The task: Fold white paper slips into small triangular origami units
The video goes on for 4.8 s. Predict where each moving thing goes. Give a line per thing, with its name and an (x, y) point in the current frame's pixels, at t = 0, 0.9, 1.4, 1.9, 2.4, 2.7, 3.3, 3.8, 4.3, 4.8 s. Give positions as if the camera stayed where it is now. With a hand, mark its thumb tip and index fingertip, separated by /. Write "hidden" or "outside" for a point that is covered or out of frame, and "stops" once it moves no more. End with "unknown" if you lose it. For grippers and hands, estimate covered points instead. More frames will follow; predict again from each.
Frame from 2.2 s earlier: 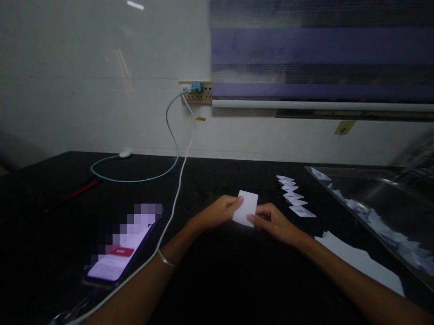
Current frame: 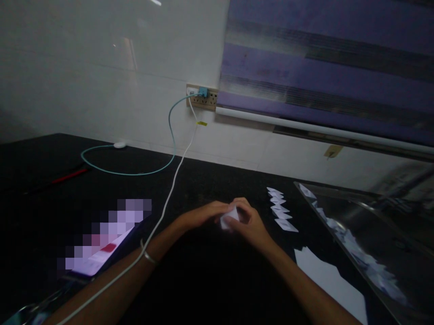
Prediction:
white paper slip: (230, 218) (239, 208) (233, 215) (235, 214) (233, 213) (234, 212) (234, 206) stops
left hand: (232, 206)/(231, 220) (232, 206)/(229, 210) (231, 208)/(228, 205) (230, 210)/(228, 207) (229, 194)/(233, 216) (235, 203)/(232, 220) (233, 199)/(232, 215) (231, 198)/(229, 214) (229, 198)/(226, 215) (235, 206)/(230, 218)
right hand: (226, 218)/(228, 212) (235, 207)/(234, 204) (235, 210)/(235, 203) (237, 208)/(235, 204) (236, 211)/(234, 209) (239, 210)/(234, 201) (234, 205)/(236, 219) (233, 209)/(236, 215) (232, 209)/(233, 221) (232, 212)/(231, 219)

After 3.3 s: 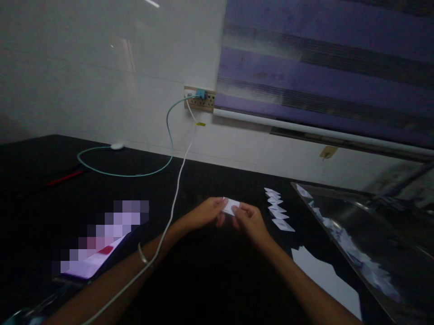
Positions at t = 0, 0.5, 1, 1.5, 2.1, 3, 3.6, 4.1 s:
white paper slip: (231, 207) (231, 204) (231, 205) (230, 207) (228, 208) (229, 215) (227, 220) (227, 218)
left hand: (230, 200)/(230, 216) (229, 198)/(227, 215) (227, 199)/(224, 216) (232, 206)/(228, 219) (231, 210)/(233, 220) (230, 205)/(226, 217) (230, 207)/(224, 220) (230, 206)/(228, 225)
right hand: (232, 206)/(234, 219) (230, 210)/(234, 216) (230, 210)/(231, 221) (229, 212)/(228, 219) (229, 210)/(226, 223) (227, 214)/(226, 230) (227, 212)/(224, 229) (228, 209)/(226, 227)

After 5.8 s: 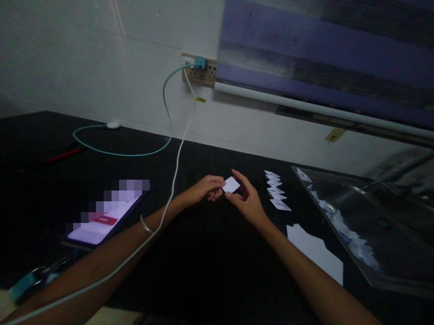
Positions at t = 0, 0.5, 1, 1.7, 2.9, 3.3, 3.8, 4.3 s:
white paper slip: (231, 185) (230, 189) (230, 189) (231, 194) stops
left hand: (227, 184)/(221, 192) (225, 185)/(221, 191) (231, 186)/(227, 196) (231, 185)/(226, 199) (232, 191)/(224, 202) (232, 193)/(224, 202) (232, 187)/(223, 201) (231, 190)/(225, 198)
right hand: (227, 194)/(232, 172) (227, 194)/(224, 184) (233, 185)/(231, 190) stops

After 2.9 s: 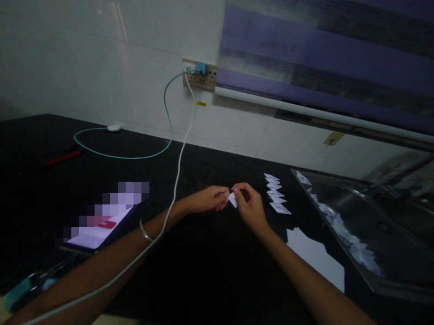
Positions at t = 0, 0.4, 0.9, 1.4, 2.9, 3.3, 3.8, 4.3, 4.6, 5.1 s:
left hand: (231, 195)/(224, 206) (232, 196)/(224, 205) (231, 191)/(223, 204) (231, 194)/(225, 201) (234, 196)/(226, 202) (233, 194)/(225, 203) (233, 196)/(224, 207) (232, 193)/(223, 202) (231, 189)/(225, 199) (229, 182)/(223, 198)
right hand: (235, 189)/(233, 192) (234, 189)/(233, 193) (235, 189)/(233, 191) (234, 190)/(233, 192) (234, 189)/(235, 192) (235, 189)/(236, 192) (233, 188)/(245, 190) (230, 191)/(238, 188) (231, 191)/(239, 184) (231, 190)/(231, 189)

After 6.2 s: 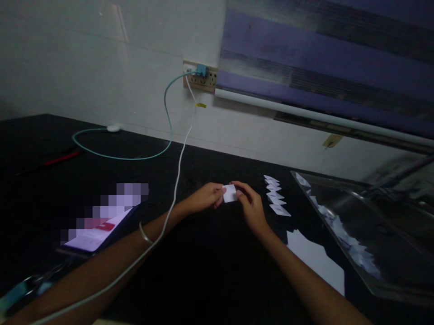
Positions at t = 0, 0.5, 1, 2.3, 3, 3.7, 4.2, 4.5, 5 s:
right hand: (236, 191)/(232, 184) (235, 189)/(236, 189) (232, 191)/(234, 191) (231, 193)/(231, 193) (232, 191)/(234, 189) (229, 193)/(232, 195) (230, 192)/(231, 198) (231, 192)/(232, 199) (230, 193)/(229, 194)

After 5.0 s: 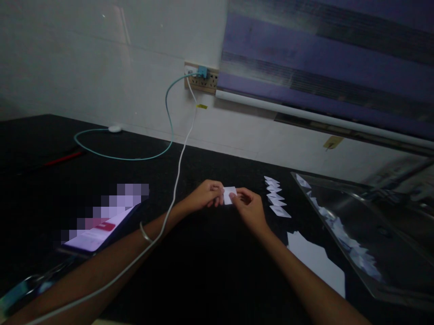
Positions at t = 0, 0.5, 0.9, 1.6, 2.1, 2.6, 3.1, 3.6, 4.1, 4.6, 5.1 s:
left hand: (229, 191)/(224, 198) (228, 192)/(224, 201) (226, 192)/(226, 200) (225, 191)/(224, 197) (231, 191)/(225, 198) (230, 192)/(226, 200) (231, 194)/(225, 205) (230, 193)/(223, 204) (235, 199)/(229, 198) (234, 200)/(224, 212) (230, 191)/(221, 204)
right hand: (230, 194)/(229, 195) (232, 194)/(230, 193) (234, 195)/(230, 194) (231, 202)/(223, 199) (228, 202)/(222, 198) (229, 196)/(229, 205) (230, 195)/(232, 204) (230, 194)/(232, 195) (229, 200)/(229, 196) (229, 197)/(233, 188) (233, 192)/(234, 188)

